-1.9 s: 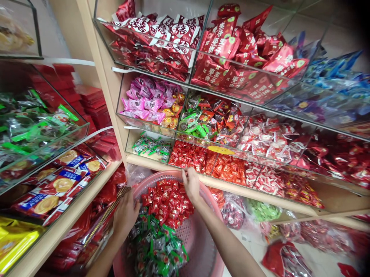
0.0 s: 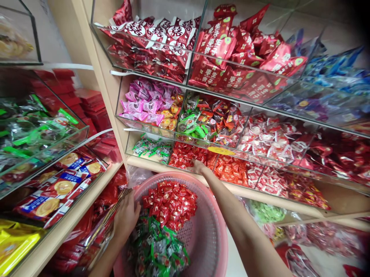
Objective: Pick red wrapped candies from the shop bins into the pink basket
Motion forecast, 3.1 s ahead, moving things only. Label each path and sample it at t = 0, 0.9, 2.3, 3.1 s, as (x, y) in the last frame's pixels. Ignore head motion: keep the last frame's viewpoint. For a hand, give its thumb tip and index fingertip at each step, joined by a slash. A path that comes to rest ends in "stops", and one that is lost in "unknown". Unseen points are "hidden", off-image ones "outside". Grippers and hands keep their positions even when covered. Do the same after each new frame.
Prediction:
handful of red wrapped candies: hidden (200, 162) (184, 183) (163, 193)
right hand: (187, 170)/(189, 164) (195, 156)/(197, 157) (179, 180)/(182, 180) (155, 195)/(161, 196)

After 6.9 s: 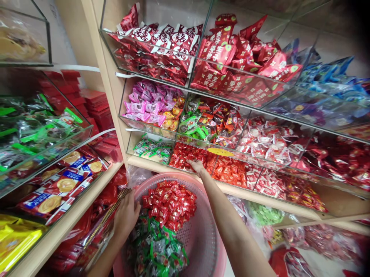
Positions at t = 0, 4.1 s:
right hand: (186, 159)/(190, 162) (187, 182)/(187, 187)

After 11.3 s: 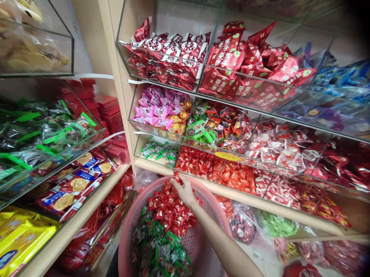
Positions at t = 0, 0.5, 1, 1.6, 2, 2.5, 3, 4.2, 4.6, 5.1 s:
handful of red wrapped candies: (177, 179) (168, 190) hidden hidden hidden hidden hidden hidden hidden hidden
right hand: (173, 179)/(175, 183) (164, 191)/(166, 195) (176, 196)/(176, 200) (174, 200)/(172, 203) (164, 215)/(161, 214) (178, 198)/(175, 200) (181, 196)/(176, 197) (183, 196)/(179, 198) (182, 196)/(181, 199) (183, 195)/(178, 197)

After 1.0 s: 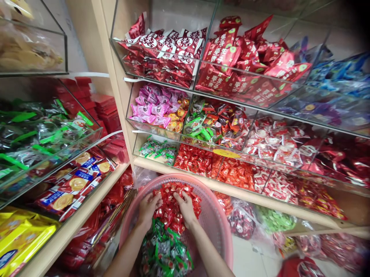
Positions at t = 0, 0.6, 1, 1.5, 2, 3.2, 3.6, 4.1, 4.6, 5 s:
handful of red wrapped candies: hidden hidden hidden (177, 208) (179, 209) (181, 206) (181, 207) (180, 207) (188, 204) (190, 203)
left hand: (162, 194)/(160, 196) (160, 192)/(157, 188) (168, 204)/(168, 203) (164, 185)/(162, 188) (162, 188)/(161, 187) (170, 183)/(171, 186) (178, 198)/(175, 201) (172, 195)/(169, 199) (184, 182)/(181, 188) (189, 198)/(187, 203)
right hand: (175, 194)/(175, 197) (172, 198)/(171, 200) (163, 212)/(160, 212) (177, 196)/(174, 197) (180, 193)/(175, 194) (181, 193)/(178, 195) (181, 194)/(180, 196) (181, 193)/(177, 195) (191, 192)/(185, 196) (196, 191)/(188, 192)

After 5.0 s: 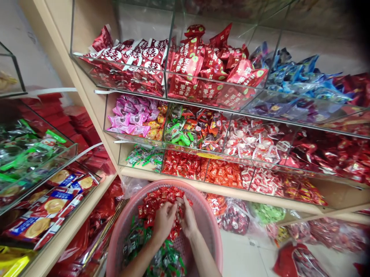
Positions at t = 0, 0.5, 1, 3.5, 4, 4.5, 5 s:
pink plastic basket: (165, 238) (165, 238) (165, 238) hidden (166, 224) (167, 226) (168, 227)
handful of red wrapped candies: (179, 209) (174, 212) hidden (168, 158) (167, 159) hidden hidden
left hand: (178, 205)/(176, 210) (174, 215)/(173, 217) (152, 221)/(153, 221) unknown
right hand: (184, 197)/(178, 199) (183, 200)/(173, 201) (171, 213)/(167, 214) (167, 163)/(169, 153) (167, 161)/(168, 154) (172, 157)/(173, 155) (172, 159)/(175, 157)

